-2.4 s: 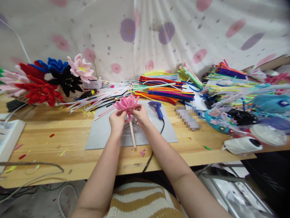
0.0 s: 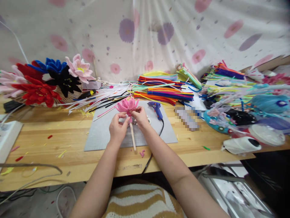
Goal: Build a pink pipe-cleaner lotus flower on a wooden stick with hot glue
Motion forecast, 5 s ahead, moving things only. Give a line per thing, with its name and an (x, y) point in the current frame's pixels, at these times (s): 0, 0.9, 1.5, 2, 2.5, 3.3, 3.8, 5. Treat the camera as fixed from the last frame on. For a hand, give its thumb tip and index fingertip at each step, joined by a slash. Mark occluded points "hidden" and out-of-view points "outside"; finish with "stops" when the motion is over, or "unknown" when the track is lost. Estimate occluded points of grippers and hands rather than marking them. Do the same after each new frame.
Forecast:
pink pipe-cleaner lotus on wooden stick: (129, 110) (129, 109) (130, 109) (132, 110) (136, 107) (131, 107) (129, 106) (126, 107)
left hand: (128, 118)/(127, 116) (128, 121)/(125, 114) (128, 121)/(125, 115) (125, 114)/(119, 112) (139, 115)/(135, 107) (134, 111)/(133, 115) (132, 111)/(134, 111) (128, 111)/(130, 111)
right hand: (130, 110)/(138, 109) (131, 111)/(138, 109) (132, 111)/(139, 109) (135, 111)/(138, 110) (138, 109)/(140, 109) (134, 108)/(140, 107) (131, 108)/(139, 106) (129, 110)/(136, 108)

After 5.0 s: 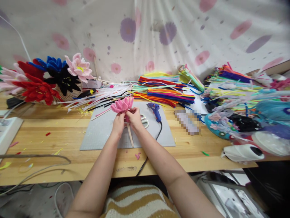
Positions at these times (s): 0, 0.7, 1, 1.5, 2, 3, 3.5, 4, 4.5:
pink pipe-cleaner lotus on wooden stick: (123, 108) (132, 99) (123, 100) (107, 109) (106, 110) (120, 105) (130, 96) (129, 100) (125, 103)
left hand: (125, 112)/(128, 112) (115, 110)/(116, 113) (105, 100)/(107, 99) (111, 120)/(104, 100) (110, 111)/(108, 100) (112, 111)/(106, 100) (126, 121)/(126, 122) (126, 119)/(125, 120) (131, 115)/(129, 112)
right hand: (126, 111)/(134, 109) (136, 104)/(139, 98) (129, 104)/(132, 95) (116, 112)/(117, 102) (114, 111)/(115, 101) (127, 107)/(130, 100) (135, 101)/(140, 97) (134, 105)/(140, 100) (130, 106)/(135, 102)

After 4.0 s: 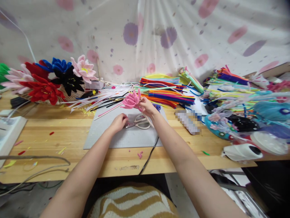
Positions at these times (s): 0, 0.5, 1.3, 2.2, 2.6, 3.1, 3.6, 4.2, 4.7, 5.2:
pink pipe-cleaner lotus on wooden stick: (132, 101) (128, 104) (121, 106) (122, 105) (121, 105) (121, 105) (121, 108) (116, 104) (120, 107) (121, 103)
left hand: (128, 119)/(127, 120) (134, 114)/(131, 112) (131, 113)/(127, 107) (130, 113)/(125, 107) (130, 113)/(124, 107) (128, 115)/(123, 108) (127, 118)/(125, 111) (118, 114)/(117, 107) (114, 111)/(115, 108) (115, 107)/(115, 104)
right hand: (137, 105)/(142, 100) (133, 107)/(138, 103) (126, 107)/(130, 104) (123, 108)/(127, 104) (122, 107)/(127, 104) (122, 108)/(126, 105) (122, 109)/(126, 106) (128, 111)/(132, 107) (146, 118)/(144, 119) (145, 124)/(141, 120)

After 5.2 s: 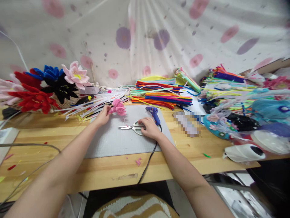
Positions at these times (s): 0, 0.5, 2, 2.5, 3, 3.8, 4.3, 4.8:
pink pipe-cleaner lotus on wooden stick: (117, 108) (114, 103) stops
white-handled scissors: (135, 127) (136, 128) (133, 132) (134, 132) (132, 126) (145, 114) (144, 120) (144, 122)
left hand: (111, 112)/(111, 109) (108, 111)/(106, 105) (120, 121)/(122, 118) (127, 125)/(128, 125) (124, 122)/(125, 123) (144, 125)/(145, 125) (121, 122)/(120, 120) (81, 126)/(79, 123)
right hand: (143, 129)/(138, 124) (142, 132)/(137, 125) (129, 121)/(132, 117) (137, 134)/(136, 130) (135, 132)/(134, 125) (141, 115)/(147, 115) (146, 123)/(146, 120) (146, 122)/(146, 120)

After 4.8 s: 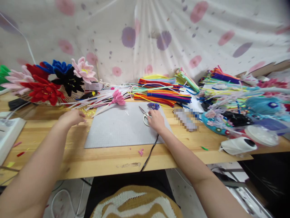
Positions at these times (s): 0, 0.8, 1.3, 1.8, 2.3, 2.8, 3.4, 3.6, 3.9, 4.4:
pink pipe-cleaner lotus on wooden stick: (116, 99) (116, 99) (116, 99) (116, 99) (117, 99) (103, 92) (102, 101) stops
long pink pipe cleaner: hidden hidden hidden hidden hidden hidden hidden (113, 84) (119, 55) (127, 63)
left hand: (86, 118)/(85, 115) (111, 98)/(111, 96) unknown
right hand: (148, 116)/(148, 114) (133, 100)/(132, 102) (126, 88)/(125, 89) (122, 89)/(118, 87) (129, 66)/(126, 64) (137, 90)/(137, 88) (120, 95)/(120, 96) (124, 81)/(124, 81) (127, 69)/(127, 71) (123, 79)/(124, 78)

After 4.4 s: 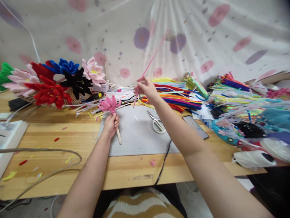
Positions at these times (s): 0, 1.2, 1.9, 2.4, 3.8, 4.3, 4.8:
pink pipe-cleaner lotus on wooden stick: (111, 108) (120, 111) (125, 111) (122, 110) stops
blue hot glue gun: (165, 114) (165, 114) (165, 114) (165, 114) (167, 106) (139, 113) (139, 112)
long pink pipe cleaner: (148, 68) (153, 128) (157, 123) (158, 124) (150, 157) stops
left hand: (118, 112)/(116, 115) (125, 117)/(125, 119) (128, 122)/(129, 117) (127, 118)/(126, 117) (123, 118)/(122, 118) (125, 120)/(124, 117) (124, 120)/(123, 115)
right hand: (138, 83)/(137, 83) (133, 120)/(132, 122) (133, 118)/(133, 117) (134, 118)/(135, 119) (162, 112)/(162, 112) (136, 118)/(139, 120) (137, 118)/(140, 120)

